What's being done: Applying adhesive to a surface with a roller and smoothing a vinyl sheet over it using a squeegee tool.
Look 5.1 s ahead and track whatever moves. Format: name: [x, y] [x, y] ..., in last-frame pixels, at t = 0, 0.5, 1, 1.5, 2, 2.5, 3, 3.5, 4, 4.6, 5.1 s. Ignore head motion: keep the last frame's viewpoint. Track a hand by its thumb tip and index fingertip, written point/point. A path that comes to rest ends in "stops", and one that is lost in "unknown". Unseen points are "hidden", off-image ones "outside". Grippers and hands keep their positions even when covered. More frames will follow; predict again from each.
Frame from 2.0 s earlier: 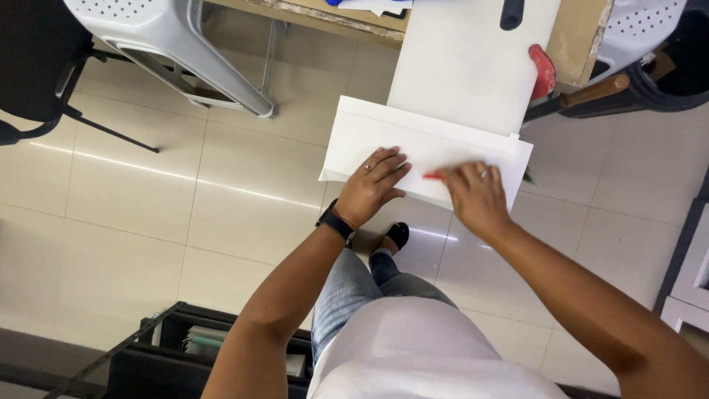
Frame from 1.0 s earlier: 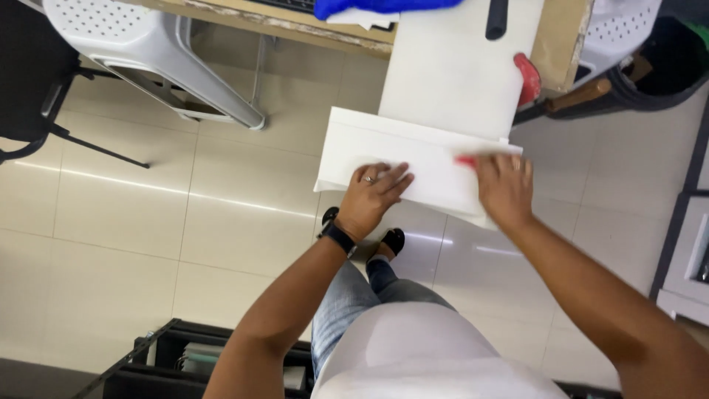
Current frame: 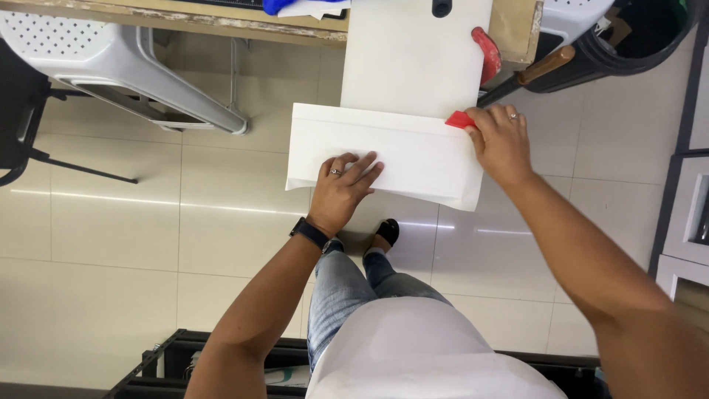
red squeegee: [460, 120] [421, 124] [432, 169] [461, 185] [478, 194] [412, 184] [360, 180] [370, 175] [434, 186] [418, 186] [354, 178]
white vinyl-covered box: [387, 154] [387, 155] [388, 153] [385, 156] [387, 152] [387, 153] [389, 151] [410, 159] [419, 155] stops
left hand: [375, 190]/[382, 166] [374, 191]/[381, 166] [372, 192]/[369, 160] [358, 194]/[365, 155] [358, 192]/[364, 154] [357, 192]/[363, 154] [354, 196]/[365, 154] [347, 197]/[336, 137] [351, 194]/[343, 137] [348, 194]/[322, 131] [351, 194]/[321, 134]
right hand: [467, 129]/[468, 114] [431, 132]/[428, 117] [438, 186]/[441, 159] [457, 198]/[477, 182] [469, 203]/[493, 195] [407, 196]/[421, 184] [359, 193]/[370, 175] [372, 193]/[379, 172] [432, 201]/[446, 187] [413, 201]/[422, 199] [351, 189]/[364, 174]

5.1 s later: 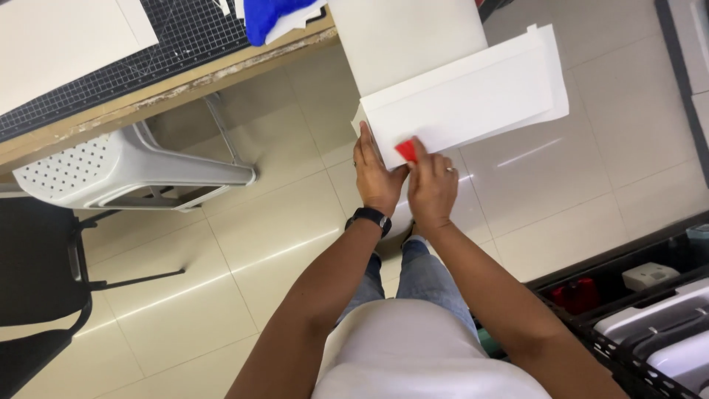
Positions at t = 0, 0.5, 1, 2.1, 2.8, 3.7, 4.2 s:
red squeegee: [408, 151] [431, 139] [417, 148] [512, 107] [461, 117] [541, 96] [376, 116]
right hand: [409, 162]/[416, 142] [439, 151]/[437, 132] [423, 161]/[421, 142] [508, 122]/[520, 108] [467, 138]/[468, 131] [539, 111]/[547, 100] [392, 126]/[381, 116]

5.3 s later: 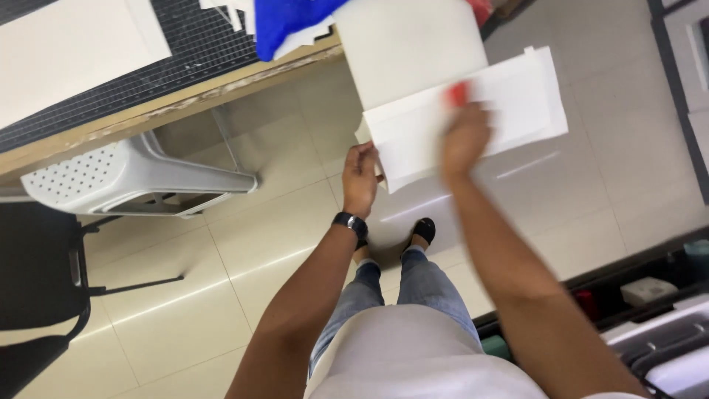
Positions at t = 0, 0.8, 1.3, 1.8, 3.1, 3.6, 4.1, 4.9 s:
red squeegee: [458, 94] [546, 111] [565, 109] [528, 159] [479, 143] [511, 148] [514, 130] [493, 95]
white vinyl-covered box: [463, 120] [463, 119] [464, 116] [466, 121] [440, 128] [425, 135] [421, 140] [434, 132]
left hand: [372, 151]/[373, 145] [386, 143]/[374, 145] [391, 149]/[372, 144] [507, 145]/[512, 122] [469, 162]/[485, 110] [481, 137]/[494, 122] [507, 89]/[512, 84] [462, 161]/[466, 131]
right hand: [463, 114]/[474, 98] [540, 126]/[564, 104] [558, 125]/[581, 102] [524, 167]/[542, 135] [481, 156]/[486, 135] [505, 154]/[510, 127] [527, 137]/[520, 122] [505, 102]/[498, 93]

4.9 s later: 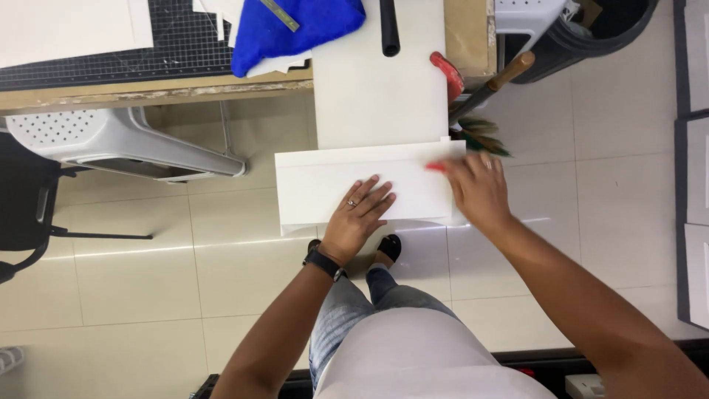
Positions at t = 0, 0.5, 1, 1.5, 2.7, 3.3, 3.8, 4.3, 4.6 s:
red squeegee: [436, 166] [425, 204] [409, 176] [407, 148] [356, 146] [344, 167] [341, 166] [314, 179] [472, 204]
white vinyl-covered box: [370, 186] [370, 184] [372, 186] [368, 187] [370, 185] [383, 186] [399, 191] stops
left hand: [391, 220]/[397, 195] [391, 219]/[393, 193] [389, 222]/[391, 194] [389, 223]/[388, 195] [387, 227]/[385, 194] [319, 197]/[297, 185] [321, 185]/[318, 184] [306, 183]/[318, 181] [311, 187]/[318, 183]
right hand: [445, 176]/[441, 166] [439, 204]/[433, 200] [419, 179]/[417, 174] [418, 154]/[414, 144] [359, 153]/[351, 129] [349, 184]/[349, 159] [345, 183]/[348, 161] [321, 196]/[320, 173] [465, 217]/[482, 202]

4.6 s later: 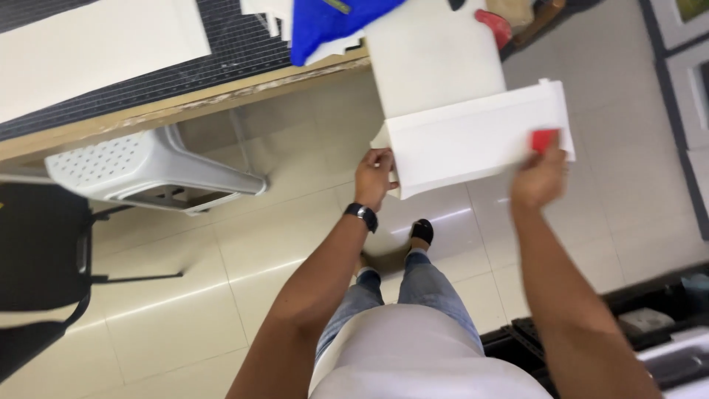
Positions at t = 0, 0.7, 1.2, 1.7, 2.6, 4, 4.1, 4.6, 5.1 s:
red squeegee: [543, 141] [417, 164] [543, 148] [536, 149] [452, 55] [512, 113] [518, 109] [511, 108] [508, 104]
white vinyl-covered box: [479, 137] [484, 130] [471, 131] [427, 151] [445, 145] [442, 147] stops
left hand: [390, 156]/[392, 153] [409, 149]/[392, 152] [434, 152]/[440, 142] [502, 126]/[520, 123] [404, 183]/[358, 158] [485, 169]/[492, 146] stops
right hand: [538, 155]/[555, 135] [428, 178]/[424, 157] [542, 147]/[552, 129] [541, 156]/[541, 137] [469, 46]/[465, 24] [517, 124]/[525, 101] [522, 119]/[532, 96] [517, 119]/[523, 97] [519, 107]/[512, 95]

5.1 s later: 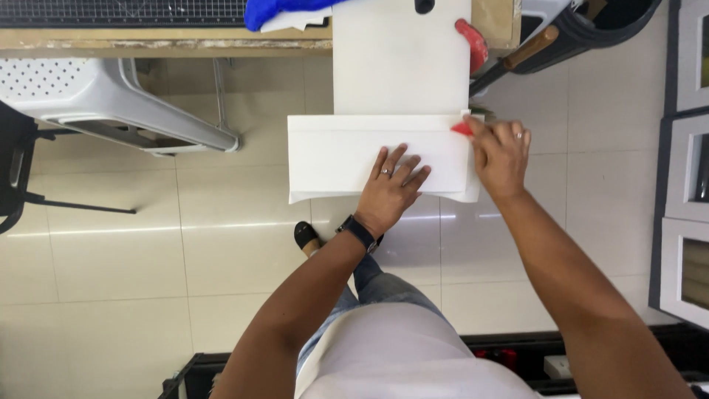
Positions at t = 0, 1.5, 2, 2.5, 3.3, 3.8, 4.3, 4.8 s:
red squeegee: [462, 129] [432, 59] stops
white vinyl-covered box: [381, 155] [391, 198] [173, 308] outside outside outside outside outside
left hand: [420, 191]/[430, 169] [311, 183]/[296, 176] [18, 334]/[50, 306] outside outside outside outside outside

